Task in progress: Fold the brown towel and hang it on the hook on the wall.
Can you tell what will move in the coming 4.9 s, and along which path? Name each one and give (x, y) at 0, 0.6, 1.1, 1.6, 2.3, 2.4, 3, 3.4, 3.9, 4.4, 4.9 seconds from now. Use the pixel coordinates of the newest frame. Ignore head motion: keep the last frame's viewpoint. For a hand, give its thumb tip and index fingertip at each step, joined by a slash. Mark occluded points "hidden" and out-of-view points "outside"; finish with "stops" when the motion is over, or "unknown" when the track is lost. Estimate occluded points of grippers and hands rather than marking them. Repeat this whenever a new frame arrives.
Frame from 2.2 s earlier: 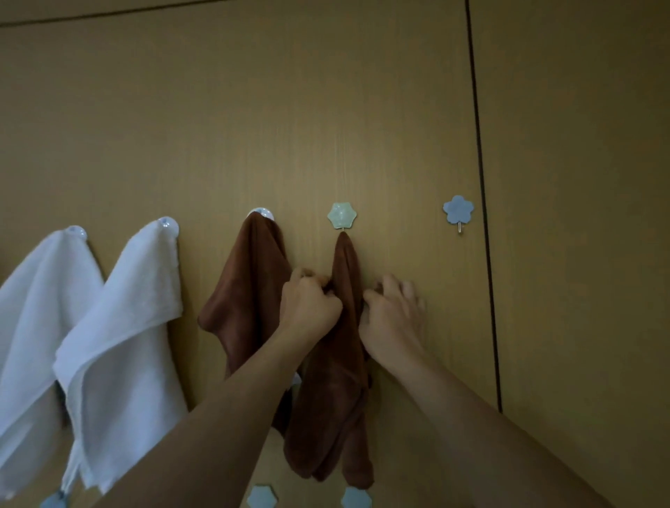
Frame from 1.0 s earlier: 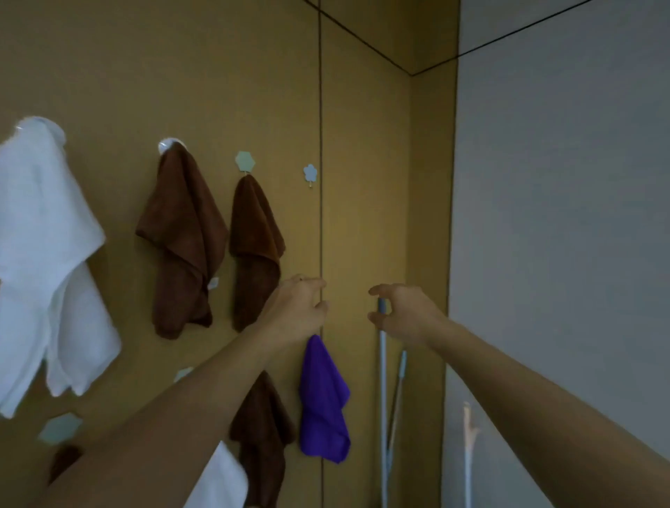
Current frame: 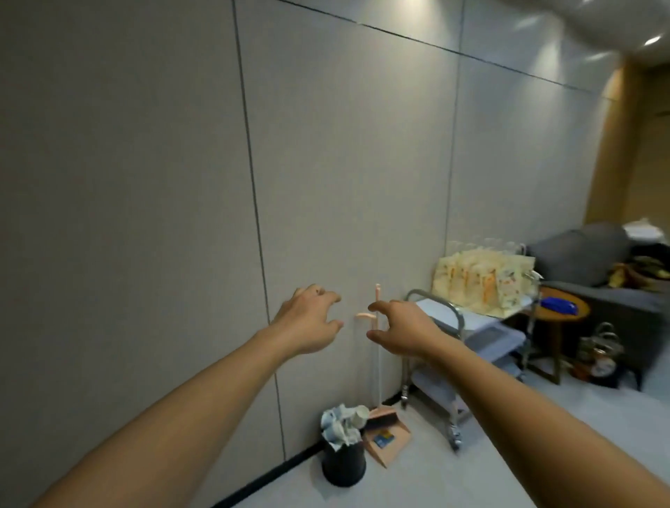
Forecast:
left hand: (344, 317)/(338, 293) (599, 375)/(595, 353) (636, 399)/(641, 389) (667, 411)/(667, 404) outside outside (660, 397)/(653, 400) (656, 452)/(650, 454) outside outside outside
right hand: (366, 330)/(368, 305) (625, 400)/(640, 380) outside outside outside outside outside outside outside outside outside

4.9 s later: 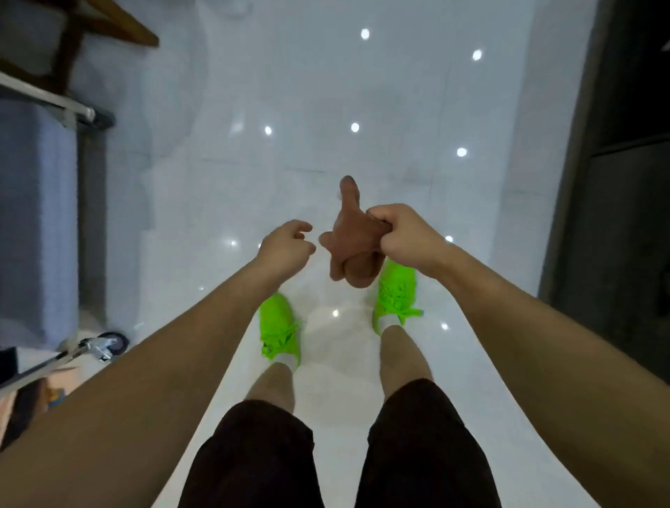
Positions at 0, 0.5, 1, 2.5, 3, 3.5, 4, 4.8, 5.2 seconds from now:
brown towel with white tag: (354, 239) (310, 152) hidden hidden hidden hidden hidden hidden outside
left hand: (313, 243)/(313, 224) (135, 162)/(165, 156) unknown

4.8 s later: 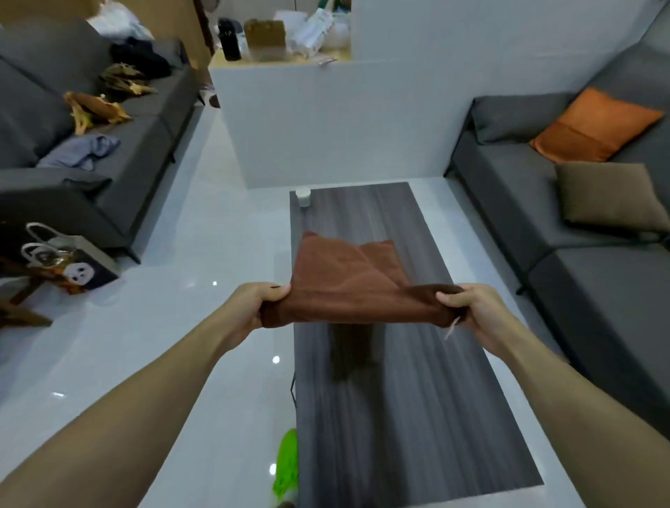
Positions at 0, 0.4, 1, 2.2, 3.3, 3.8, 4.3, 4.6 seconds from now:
brown towel with white tag: (354, 288) (368, 373) (369, 420) (367, 400) outside hidden hidden hidden
left hand: (291, 289)/(295, 299) (315, 422)/(311, 433) (319, 409)/(316, 419) (304, 465)/(294, 461) outside unknown
right hand: (435, 301)/(432, 299) (436, 436)/(436, 434) (431, 428)/(433, 428) (427, 487)/(439, 479) outside unknown

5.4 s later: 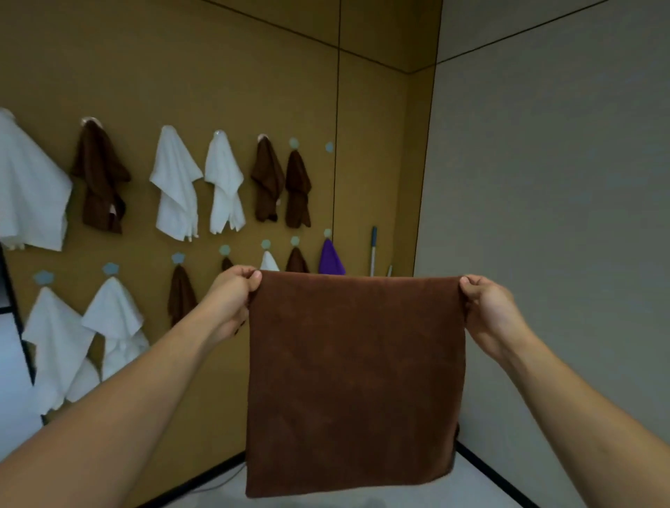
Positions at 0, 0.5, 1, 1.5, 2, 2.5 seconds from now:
brown towel with white tag: (354, 379) (367, 266) (390, 221) (367, 202) (351, 190) (344, 180)
left hand: (259, 275)/(264, 276) (332, 196)/(326, 218) (358, 200)/(355, 201) (334, 181)/(340, 179) (320, 176)/(335, 165) (315, 158)/(324, 146)
right hand: (460, 284)/(451, 282) (404, 216)/(410, 223) (403, 197)/(409, 198) (379, 179)/(378, 177) (358, 175)/(347, 164) (344, 157)/(335, 147)

